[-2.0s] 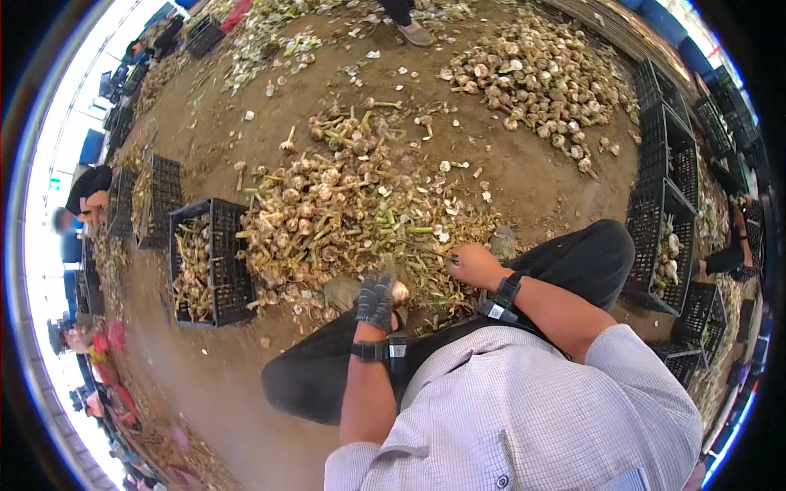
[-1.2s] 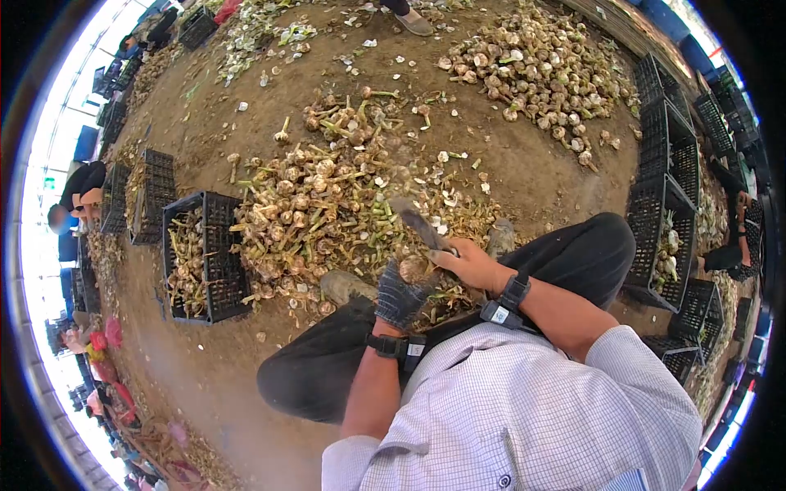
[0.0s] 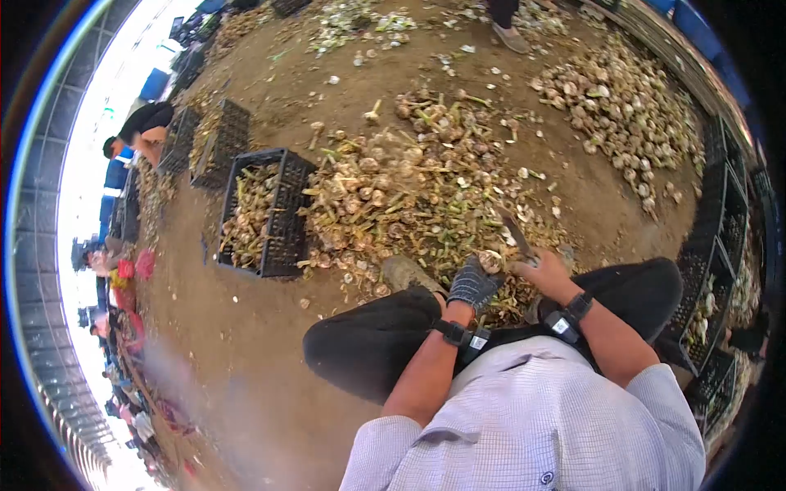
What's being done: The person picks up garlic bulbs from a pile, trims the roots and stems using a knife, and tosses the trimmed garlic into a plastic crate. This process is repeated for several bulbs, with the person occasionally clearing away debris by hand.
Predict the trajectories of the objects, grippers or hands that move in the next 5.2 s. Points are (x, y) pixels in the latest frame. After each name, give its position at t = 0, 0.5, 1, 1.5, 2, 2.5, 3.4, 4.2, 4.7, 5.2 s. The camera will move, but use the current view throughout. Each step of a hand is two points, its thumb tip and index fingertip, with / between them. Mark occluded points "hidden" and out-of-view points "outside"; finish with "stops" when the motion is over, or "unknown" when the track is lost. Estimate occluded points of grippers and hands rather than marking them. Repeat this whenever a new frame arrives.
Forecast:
broad-bladed knife with wooden handle: (519, 241) (660, 171) (559, 206) (541, 205) (537, 221) (520, 273) (540, 229) (532, 249) (653, 193) (565, 205)
garlic bulb: (490, 261) (643, 143) hidden hidden hidden hidden hidden hidden hidden hidden
garlic bulb: hidden hidden hidden (429, 185) (513, 260) (504, 257) (514, 264) (478, 283) (612, 162) hidden
left hand: (499, 275)/(486, 261) (471, 226)/(443, 211) (402, 192)/(411, 203) (456, 211)/(458, 210) (525, 284)/(521, 260) (511, 286)/(513, 273) (505, 281)/(497, 254) (488, 273)/(489, 258) (463, 223)/(439, 216) (369, 238)/(362, 252)
right hand: (517, 268)/(522, 262) (638, 160)/(631, 163) (548, 226)/(550, 228) (530, 225)/(533, 230) (529, 252)/(528, 249) (540, 285)/(546, 272) (521, 265)/(522, 249) (533, 268)/(541, 268) (622, 196)/(623, 190) (560, 220)/(561, 233)

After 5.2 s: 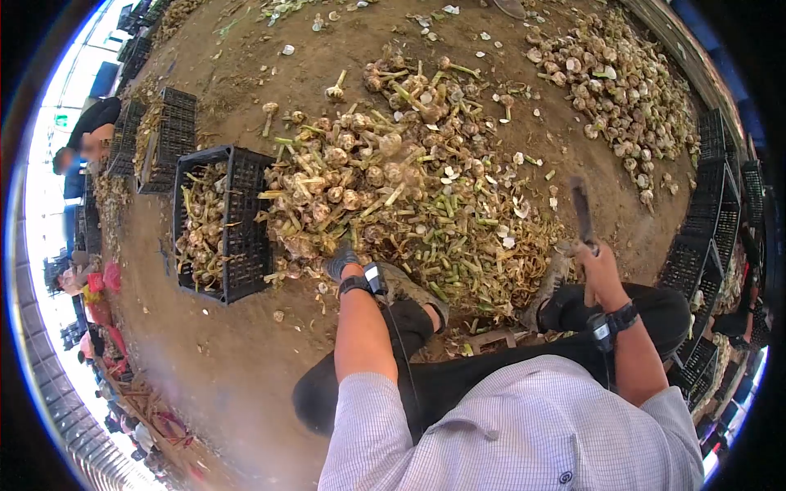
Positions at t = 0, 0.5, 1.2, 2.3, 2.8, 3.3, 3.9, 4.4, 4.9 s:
broad-bladed knife with wooden handle: (585, 225) (532, 269) (527, 319) (533, 312) (533, 287) (588, 227) (607, 222) (569, 237) (547, 280)
garlic bulb: hidden (463, 243) (519, 295) (511, 331) (485, 340) (542, 269) hidden hidden hidden
left hand: (342, 241)/(336, 256) (466, 252)/(455, 235) (521, 330)/(523, 311) (529, 334)/(529, 308) (493, 333)/(512, 305) (513, 271)/(497, 249) (406, 254)/(386, 240) (415, 243)/(402, 254) (492, 289)/(501, 278)
right hand: (578, 244)/(576, 255) (544, 288)/(549, 278) (547, 331)/(553, 315) (532, 337)/(542, 311) (547, 304)/(553, 297) (569, 266)/(564, 253) (585, 245)/(587, 242) (557, 263)/(563, 254) (552, 300)/(553, 290)

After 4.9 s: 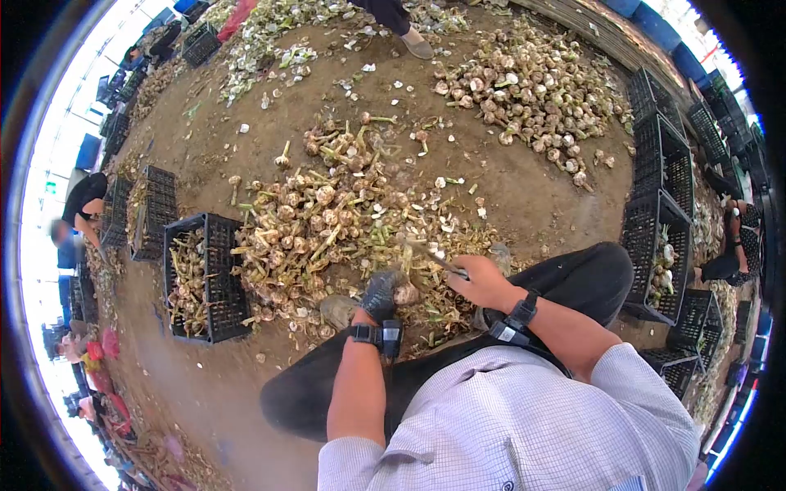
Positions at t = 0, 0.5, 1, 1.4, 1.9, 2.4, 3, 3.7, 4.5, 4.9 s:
broad-bladed knife with wooden handle: (443, 264) (452, 263) (444, 253) (440, 246) (433, 306) (434, 306) (451, 253) (561, 130) (454, 237) (449, 226)
garlic bulb: (404, 293) (401, 316) (432, 288) (428, 288) (422, 285) (420, 288) (406, 281) (536, 149) hidden hidden
left hand: (405, 285)/(410, 275) (387, 291)/(403, 290) (433, 297)/(427, 280) (448, 300)/(433, 273) (438, 312)/(431, 293) (437, 316)/(430, 302) (425, 292)/(410, 276) (373, 254)/(350, 261) (321, 260)/(320, 271) (400, 261)/(404, 252)
right hand: (451, 279)/(456, 273) (460, 287)/(471, 284) (444, 298)/(441, 277) (439, 276)/(437, 282) (460, 310)/(465, 295) (457, 307)/(458, 292) (459, 277)/(465, 267) (544, 134)/(537, 140) (456, 264)/(463, 258) (438, 258)/(438, 260)

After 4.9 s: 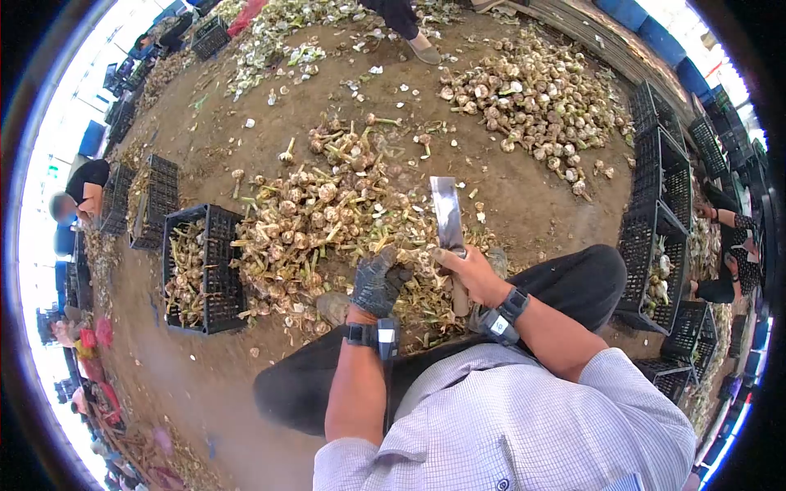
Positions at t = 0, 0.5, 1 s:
broad-bladed knife with wooden handle: (450, 225) (473, 274) (477, 273)
garlic bulb: (398, 273) (427, 286) (407, 312)
left hand: (400, 257)/(404, 249) (425, 276)/(430, 270) (412, 303)/(410, 287)
right hand: (438, 256)/(438, 257) (470, 284)/(474, 279) (474, 279)/(482, 275)

